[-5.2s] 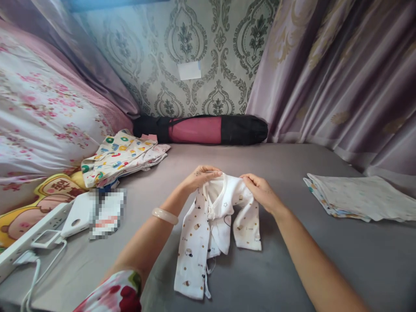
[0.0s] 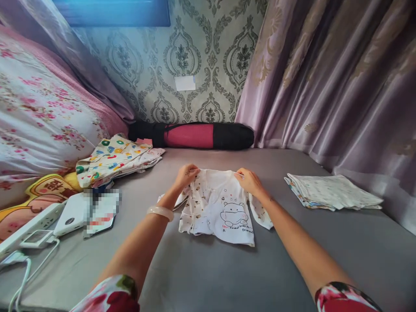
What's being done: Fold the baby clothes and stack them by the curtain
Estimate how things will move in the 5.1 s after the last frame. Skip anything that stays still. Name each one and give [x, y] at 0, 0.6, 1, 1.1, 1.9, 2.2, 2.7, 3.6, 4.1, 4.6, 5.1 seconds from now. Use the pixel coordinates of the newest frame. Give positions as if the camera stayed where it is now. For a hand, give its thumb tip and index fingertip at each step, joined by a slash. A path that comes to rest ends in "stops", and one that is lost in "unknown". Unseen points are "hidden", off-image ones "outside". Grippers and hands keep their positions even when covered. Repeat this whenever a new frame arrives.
white baby shirt with hippo print: [220, 205] [219, 167] [215, 227] [215, 224] [215, 202] [214, 196] stops
left hand: [199, 170]/[199, 173] [168, 154]/[168, 148] [167, 173]/[170, 175] [176, 175]/[178, 177] [200, 173]/[197, 173] [201, 169]/[198, 170] [187, 171]/[180, 178] [161, 177]/[159, 178] [161, 173]/[161, 170] [184, 208]/[182, 199] [185, 215]/[188, 205]
right hand: [236, 174]/[236, 176] [266, 154]/[262, 152] [246, 172]/[246, 174] [239, 175]/[241, 178] [228, 175]/[229, 176] [227, 172]/[229, 173] [240, 173]/[245, 181] [261, 180]/[261, 182] [262, 178]/[261, 179] [247, 204]/[246, 199] [245, 218]/[242, 205]

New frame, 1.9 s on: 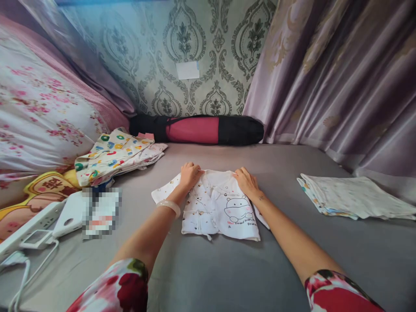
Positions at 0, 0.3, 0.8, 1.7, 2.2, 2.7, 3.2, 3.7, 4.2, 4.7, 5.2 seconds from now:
left hand: [203, 171]/[200, 171] [204, 168]/[202, 168] [189, 169]/[183, 176] [162, 177]/[160, 176] [163, 171]/[163, 167] [185, 212]/[184, 201] [187, 218]/[190, 207] [179, 220]/[185, 215] [196, 214]/[195, 217] [211, 219]/[212, 221] [214, 222]/[213, 223]
right hand: [234, 174]/[235, 175] [233, 171]/[235, 172] [248, 172]/[252, 181] [271, 181]/[271, 183] [272, 179]/[270, 179] [255, 209]/[254, 202] [252, 224]/[249, 209] [256, 226]/[250, 213] [251, 217]/[254, 227] [213, 180]/[216, 184] [212, 182]/[211, 182]

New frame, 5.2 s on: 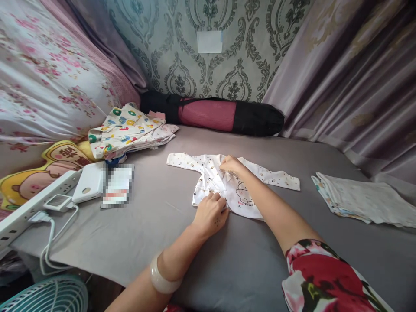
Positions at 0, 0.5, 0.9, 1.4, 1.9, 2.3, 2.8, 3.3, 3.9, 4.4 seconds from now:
left hand: [226, 208]/[224, 209] [229, 204]/[228, 208] [230, 206]/[231, 209] [195, 187]/[195, 184] [196, 190]/[200, 188] [213, 195]/[211, 182] [215, 196]/[217, 187] [221, 203]/[222, 207] [222, 189]/[220, 187] [218, 193]/[221, 182]
right hand: [224, 170]/[223, 170] [229, 163]/[227, 161] [231, 163]/[225, 161] [207, 170]/[205, 169] [215, 174]/[209, 170] [206, 165]/[208, 158] [216, 160]/[214, 157] [226, 198]/[225, 195] [226, 203]/[217, 202] [248, 198]/[251, 184]

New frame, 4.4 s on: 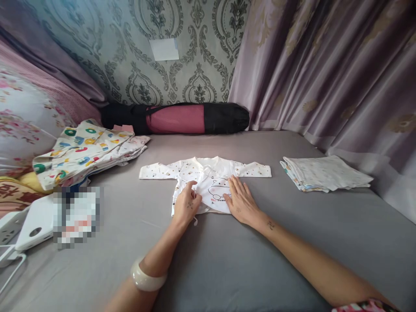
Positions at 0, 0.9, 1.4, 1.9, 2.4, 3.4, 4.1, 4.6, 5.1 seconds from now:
left hand: [196, 196]/[198, 185] [208, 199]/[216, 191] [208, 199]/[216, 191] [216, 200]/[212, 186] [217, 201]/[213, 186] [210, 197]/[205, 183] [204, 192]/[200, 182] [205, 194]/[199, 182] [172, 183]/[172, 186]
right hand: [226, 194]/[228, 180] [210, 169]/[207, 167] [208, 166]/[206, 166] [216, 183]/[217, 172] [214, 164]/[216, 157] [219, 157]/[219, 159] [195, 157]/[193, 157] [195, 156]/[194, 158] [213, 182]/[211, 172]

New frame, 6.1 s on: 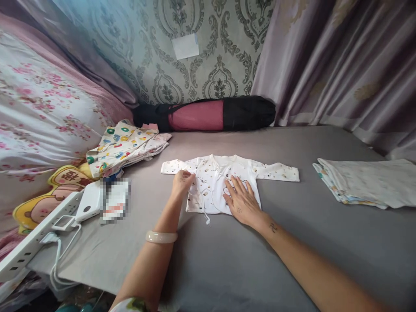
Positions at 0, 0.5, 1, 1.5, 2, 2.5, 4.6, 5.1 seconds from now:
left hand: [194, 176]/[191, 176] [192, 177]/[191, 173] [234, 198]/[232, 184] [237, 193]/[232, 186] [244, 174]/[246, 174] [252, 174]/[253, 166] [216, 173]/[215, 167] [215, 175]/[215, 162]

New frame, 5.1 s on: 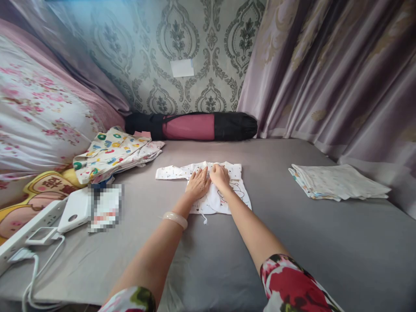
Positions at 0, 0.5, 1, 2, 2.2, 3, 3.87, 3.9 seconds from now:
right hand: [215, 167]/[212, 169] [218, 172]/[215, 169] [223, 172]/[230, 166] [227, 171]/[235, 165] [226, 169]/[233, 164] [215, 168]/[218, 162] [205, 170]/[205, 162] [205, 170]/[205, 162]

